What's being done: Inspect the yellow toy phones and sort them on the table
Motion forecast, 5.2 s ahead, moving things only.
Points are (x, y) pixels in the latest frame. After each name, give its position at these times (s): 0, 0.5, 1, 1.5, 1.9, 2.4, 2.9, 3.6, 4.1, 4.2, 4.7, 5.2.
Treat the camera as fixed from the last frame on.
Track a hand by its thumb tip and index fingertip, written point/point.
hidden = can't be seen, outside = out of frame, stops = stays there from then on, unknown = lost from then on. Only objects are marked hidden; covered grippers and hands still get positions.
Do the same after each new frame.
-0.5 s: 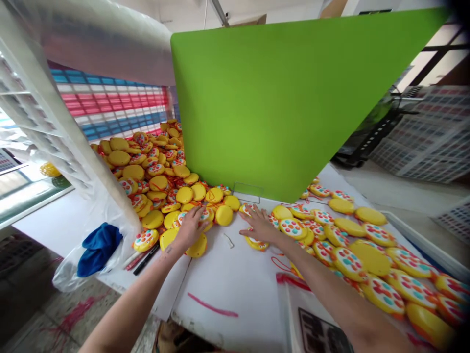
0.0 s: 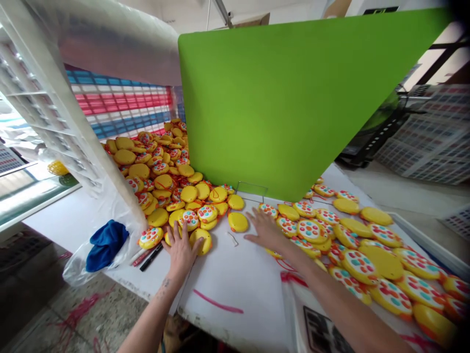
yellow toy phone: (201, 241) (216, 254) (222, 259) (231, 261) (236, 265) (226, 266) (228, 271) (231, 272) (332, 227) hidden hidden hidden
yellow toy phone: (189, 220) (189, 220) (189, 220) (189, 220) (189, 220) (189, 220) (189, 220) (189, 220) (210, 222) (212, 226) (234, 269) (234, 275)
yellow toy phone: (173, 236) (189, 239) stops
yellow toy phone: (238, 222) (246, 207) (253, 199) stops
left hand: (199, 237)/(185, 221) (219, 268)/(210, 241) (226, 279)/(216, 248) (232, 289)/(229, 254) (237, 284)/(230, 252) (225, 268)/(218, 251) (220, 265)/(221, 259) (226, 272)/(223, 249) (210, 234)/(217, 222) (215, 240)/(218, 225) (229, 271)/(229, 254) (233, 273)/(230, 258)
right hand: (246, 237)/(247, 214) (249, 211)/(247, 198) (236, 237)/(234, 225) (228, 280)/(238, 246) (242, 268)/(233, 260) (244, 269)/(236, 255) (240, 266)/(232, 260) (235, 274)/(232, 259) (299, 254)/(313, 237) (267, 264)/(274, 243) (245, 273)/(236, 262) (249, 275)/(237, 261)

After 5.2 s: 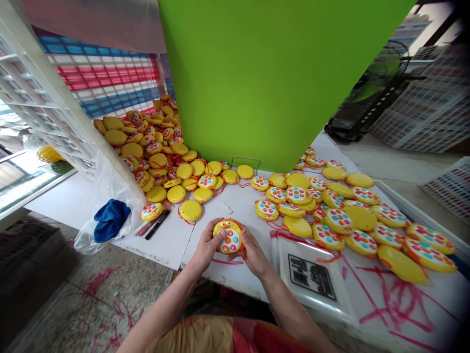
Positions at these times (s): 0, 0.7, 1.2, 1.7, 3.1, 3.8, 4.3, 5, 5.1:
yellow toy phone: (228, 236) (231, 236) (238, 232) (228, 231) hidden hidden hidden hidden hidden
yellow toy phone: (190, 210) (190, 210) (190, 210) (190, 210) (221, 231) (227, 236) (229, 236) hidden hidden
left hand: (226, 230)/(224, 221) (227, 232)/(224, 220) (236, 230)/(227, 212) (227, 228)/(223, 214) unknown
right hand: (240, 231)/(230, 223) (236, 234)/(231, 219) (249, 225)/(236, 214) (236, 231)/(231, 220) (232, 230)/(230, 216) (234, 231)/(230, 220) (232, 234)/(229, 224) (228, 233)/(224, 229) (231, 231)/(227, 225)

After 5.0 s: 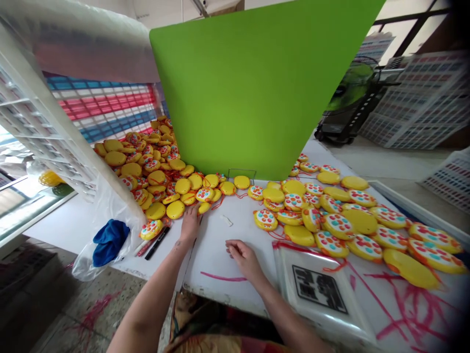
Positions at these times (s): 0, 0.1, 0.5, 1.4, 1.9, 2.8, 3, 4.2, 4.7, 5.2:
yellow toy phone: (204, 208) (203, 212) (225, 243) (225, 251) (223, 254) (224, 248) (223, 249) (227, 244) (228, 249) (223, 255)
left hand: (202, 214)/(201, 206) (201, 217)/(199, 212) (217, 242)/(220, 232) (226, 264)/(220, 233) (219, 248)/(220, 240) (228, 259)/(217, 231) (226, 256)/(217, 231) unknown
right hand: (229, 247)/(226, 244) (232, 245)/(228, 239) (237, 243)/(235, 232) (233, 254)/(231, 234) (231, 254)/(226, 241) (229, 250)/(228, 232) (232, 248)/(228, 234) (235, 245)/(230, 240) (240, 249)/(235, 253) (231, 261)/(228, 248)

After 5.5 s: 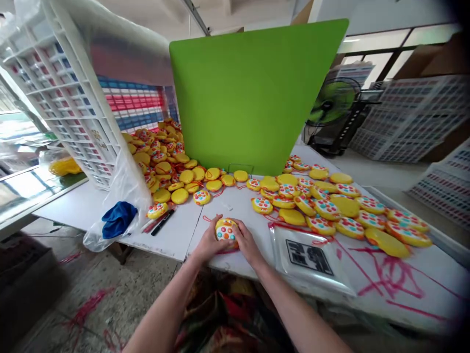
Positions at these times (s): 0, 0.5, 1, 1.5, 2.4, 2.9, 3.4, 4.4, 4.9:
yellow toy phone: (227, 232) (259, 195) (264, 188) hidden hidden hidden hidden hidden hidden
yellow toy phone: (240, 176) (240, 176) (240, 176) (240, 176) (218, 193) (220, 215) (226, 217) (222, 220) (214, 214)
left hand: (233, 242)/(221, 216) (216, 221)/(216, 215) (208, 203)/(206, 196) (236, 181)/(239, 179) (204, 162)/(206, 170) (188, 201)/(199, 200) (211, 213)/(212, 220) (201, 209)/(201, 207) (216, 217)/(203, 203)
right hand: (234, 226)/(229, 220) (262, 205)/(253, 203) (216, 198)/(213, 212) (208, 210)/(209, 216) (219, 195)/(210, 198) (223, 208)/(222, 205) (228, 204)/(226, 201) (226, 209)/(224, 206) (223, 211)/(222, 203)

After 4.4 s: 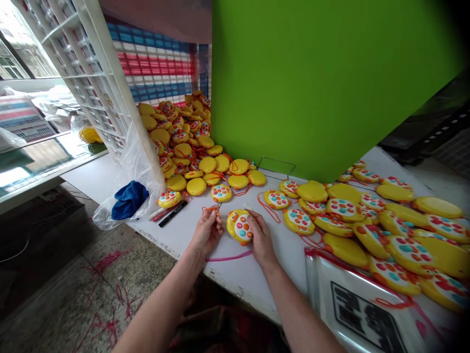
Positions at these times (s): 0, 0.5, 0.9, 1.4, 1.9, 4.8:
yellow toy phone: (240, 226) (232, 218) (233, 223) (234, 223) (300, 187) hidden
left hand: (218, 212)/(218, 207) (236, 227)/(220, 202) (237, 228)/(222, 202) (240, 232)/(225, 203) (231, 213)/(225, 201) (226, 206)/(220, 193)
right hand: (250, 217)/(247, 210) (246, 220)/(246, 207) (250, 216)/(240, 207) (241, 219)/(239, 208) (266, 206)/(257, 202) (241, 210)/(234, 204)

